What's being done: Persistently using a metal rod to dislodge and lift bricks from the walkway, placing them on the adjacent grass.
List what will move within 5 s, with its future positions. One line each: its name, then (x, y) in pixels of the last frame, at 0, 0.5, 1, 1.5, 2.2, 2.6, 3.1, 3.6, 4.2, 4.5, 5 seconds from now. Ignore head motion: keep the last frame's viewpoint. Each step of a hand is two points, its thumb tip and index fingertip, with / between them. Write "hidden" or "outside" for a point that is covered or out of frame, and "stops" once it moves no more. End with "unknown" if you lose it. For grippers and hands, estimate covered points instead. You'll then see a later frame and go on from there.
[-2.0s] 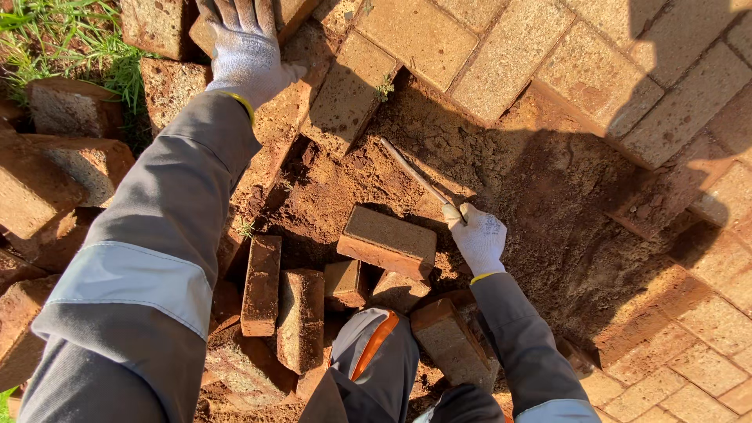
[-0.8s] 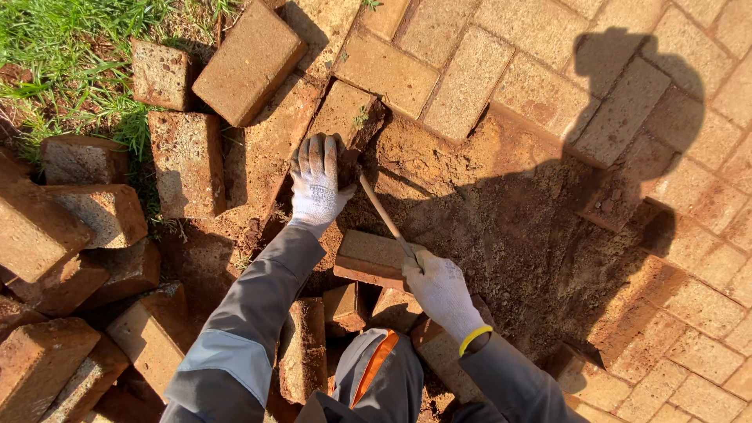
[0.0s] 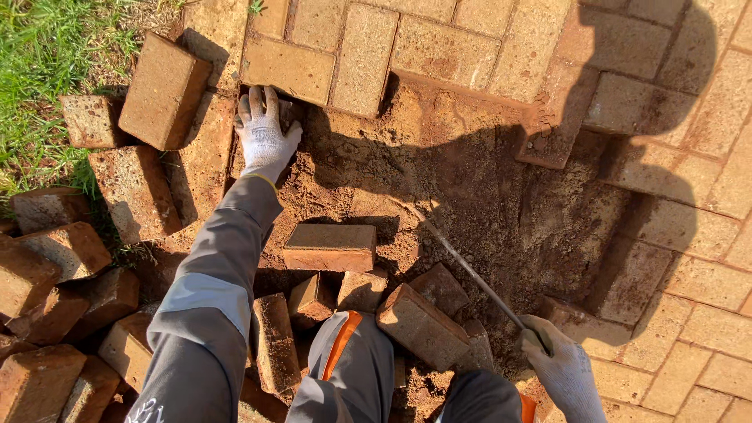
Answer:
metal rod: (470, 271) (476, 241) (463, 272) (444, 204) (418, 185) (422, 189) (409, 179) (426, 194) (397, 169) (403, 156) outside
paving brick with a weed tuft: (270, 115) (283, 144) (322, 222) (301, 211) (298, 211) (297, 211) (287, 211) (286, 208) (279, 208) (282, 209) (274, 211)
left hand: (299, 132)/(268, 90) (319, 171)/(273, 118) (324, 202)/(315, 206) (318, 183)/(313, 200) (318, 184)/(317, 199) (321, 184)/(317, 199) (319, 184)/(317, 199) (322, 184)/(318, 198) (323, 185)/(317, 200) (326, 184)/(320, 192) (326, 177)/(320, 180)
right hand: (528, 344)/(522, 331) (526, 275)/(531, 276) (494, 326)/(495, 335) (490, 260)/(485, 273) (445, 227)/(445, 243) (458, 246)/(455, 250) (427, 230)/(434, 227) (458, 252)/(459, 250) (406, 214)/(417, 208) (433, 193)/(441, 188) (708, 34)/(679, 35)

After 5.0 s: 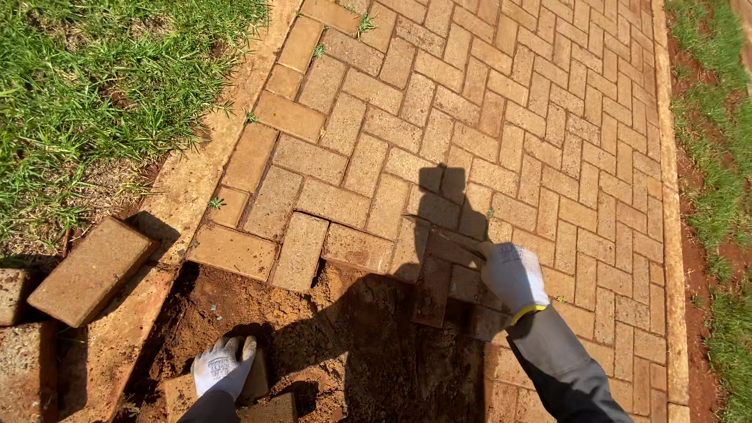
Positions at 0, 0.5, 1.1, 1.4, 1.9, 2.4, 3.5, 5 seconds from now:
metal rod: (447, 235) (433, 215) (435, 211) (435, 212) (434, 207) (444, 212) (436, 217) (426, 212)
tan paving brick: (300, 251) (304, 254) (307, 248) (318, 179) (323, 236) outside outside outside
tan paving brick: (231, 251) (231, 251) (231, 251) (231, 251) (231, 251) (231, 251) (215, 298) (9, 256)
tan paving brick: (357, 249) (357, 249) (357, 249) (357, 249) (357, 249) (357, 249) (357, 249) (346, 283)
left hand: (254, 343)/(242, 345) (277, 274)/(274, 298) (268, 271)/(275, 273) (350, 207)/(303, 177) (344, 268)/(305, 236) outside (244, 328)/(205, 298) (342, 317)/(326, 274)
right hand: (493, 267)/(482, 263) (479, 222)/(476, 225) (484, 217)/(480, 219) (476, 214)/(480, 224) (465, 215)/(462, 205) (492, 221)/(487, 222) (481, 225)/(479, 226) (475, 222)/(476, 223)

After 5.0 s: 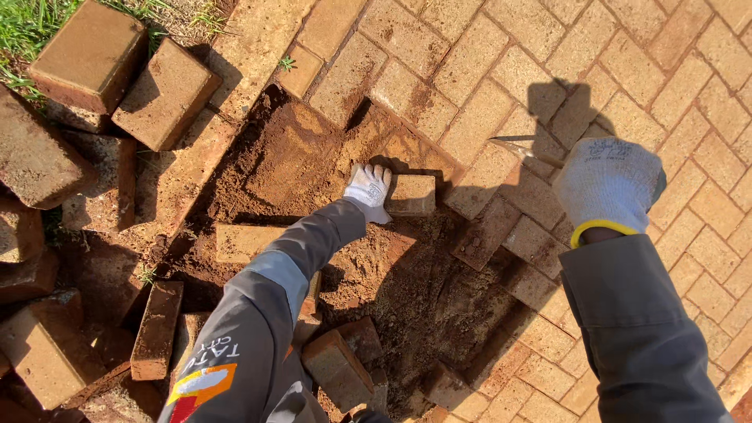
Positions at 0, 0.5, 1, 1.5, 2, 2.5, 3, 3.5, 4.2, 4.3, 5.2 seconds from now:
metal rod: (525, 150) (524, 158) (523, 166) (454, 242) (444, 288) (454, 296) (545, 339) (578, 321) (574, 311) (573, 313) (588, 307)
tan paving brick: (402, 194) (212, 42) (156, 61) hidden hidden hidden hidden hidden hidden hidden hidden
reddish paving brick: (486, 233) (486, 233) (486, 233) (486, 233) (486, 233) (489, 228) (490, 238) (493, 228) (519, 221) (523, 227) (444, 310)
left hand: (387, 228)/(384, 180) (247, 99)/(194, 55) (311, 236)/(292, 235) (299, 221)/(284, 228) (303, 217)/(288, 222) (274, 215)/(265, 228) (298, 215)/(283, 215) (490, 283)/(463, 252) (550, 222)/(556, 188) (545, 228)/(557, 193) (445, 319)/(425, 280)

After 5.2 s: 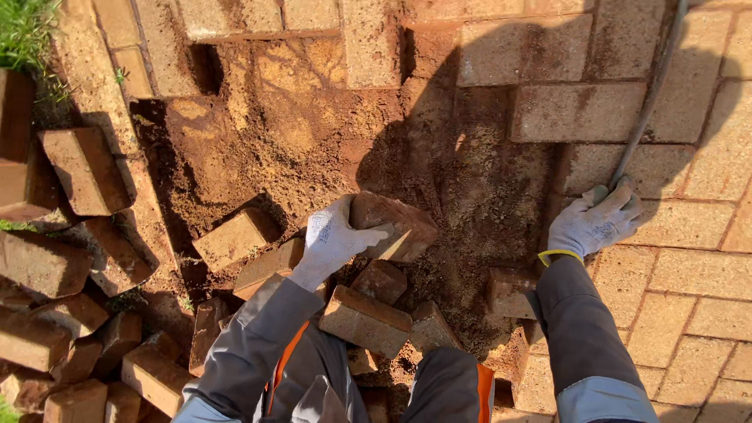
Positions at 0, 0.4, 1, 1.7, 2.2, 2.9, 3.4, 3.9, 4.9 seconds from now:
metal rod: (650, 100) (645, 94) (426, 221) (439, 196) (436, 214) (405, 164) (409, 188) (365, 148) (579, 5)
reddish paving brick: (395, 226) (360, 257) stops
tan paving brick: (371, 41) (371, 41) (371, 41) (371, 41) (371, 41) (371, 41) (371, 41) (363, 26) (373, 23)
left hand: (389, 237)/(364, 203) (300, 225)/(283, 214) (344, 249)/(336, 237) (346, 228)/(345, 216) (350, 235)/(352, 216) (342, 243)/(361, 225) (344, 226)/(343, 224) (343, 227)/(340, 230) (335, 122)/(330, 110)
right hand: (604, 198)/(625, 191) (605, 204)/(621, 194) (444, 292)/(439, 306) (465, 246)/(455, 261) (450, 275)/(444, 292) (420, 211)/(412, 233) (422, 265)/(430, 251) (373, 196)/(387, 192) (576, 69)/(592, 72)

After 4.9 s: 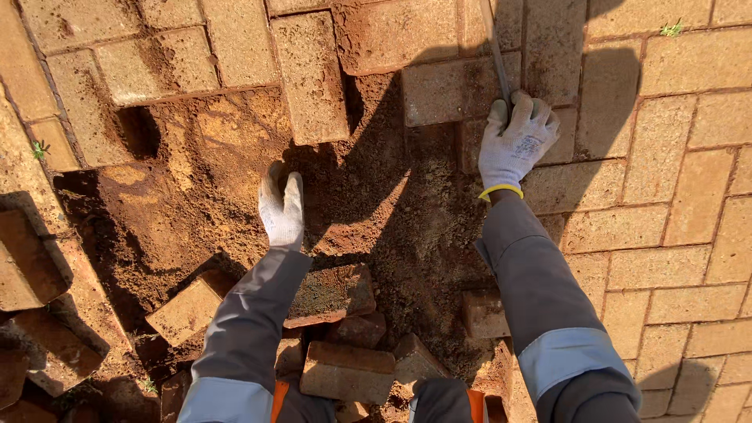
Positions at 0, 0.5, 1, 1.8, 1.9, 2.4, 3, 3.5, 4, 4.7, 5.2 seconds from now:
metal rod: (497, 53) (485, 51) (488, 61) (492, 69) (491, 69) (499, 82) (509, 97) (499, 88) (428, 277) (441, 257) (439, 276)
tan paving brick: (310, 78) (313, 76) (319, 4) (226, 341) (202, 359) (142, 360) stops
left hand: (285, 177)/(279, 164) (258, 70)/(299, 101) (341, 36)/outside (258, 375)/(198, 344) (237, 395)/(172, 364) (222, 339)/(204, 333) (345, 287)/(326, 275) (345, 277)/(330, 275) (341, 277)/(323, 277) (341, 275)/(325, 280) (343, 276)/(329, 282)
right hand: (505, 108)/(518, 110) (493, 126)/(509, 117) (493, 130)/(510, 118) (500, 130)/(511, 112) (500, 127)/(513, 112) unknown

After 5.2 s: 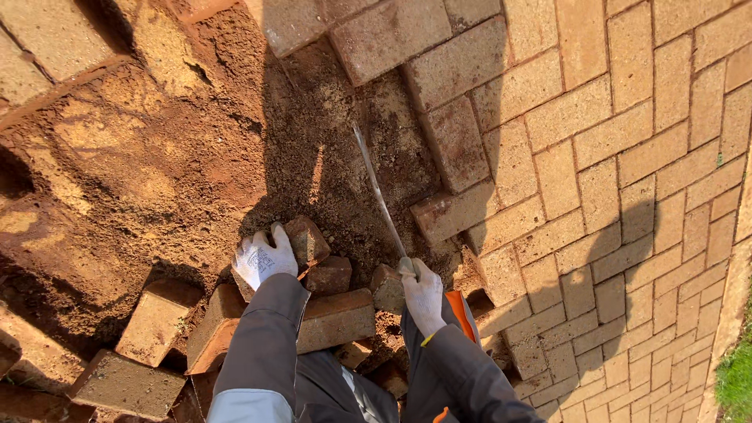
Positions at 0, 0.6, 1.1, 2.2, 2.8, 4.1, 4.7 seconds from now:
metal rod: (380, 196) (341, 139) (338, 131) outside outside outside outside
tan paving brick: (305, 16) (305, 16) (316, 1) (293, 8) outside outside (291, 317)
left hand: (278, 228)/(270, 240) (277, 229)/(270, 239) (273, 227)/(269, 239) (224, 69)/(239, 42) outside outside (337, 340)/(275, 293)
right hand: (414, 271)/(413, 274) (363, 210)/(359, 220) (361, 201)/(355, 198) (459, 68)/(475, 71) (457, 73)/(469, 74) (459, 80)/(479, 71) (470, 62)/(482, 67)

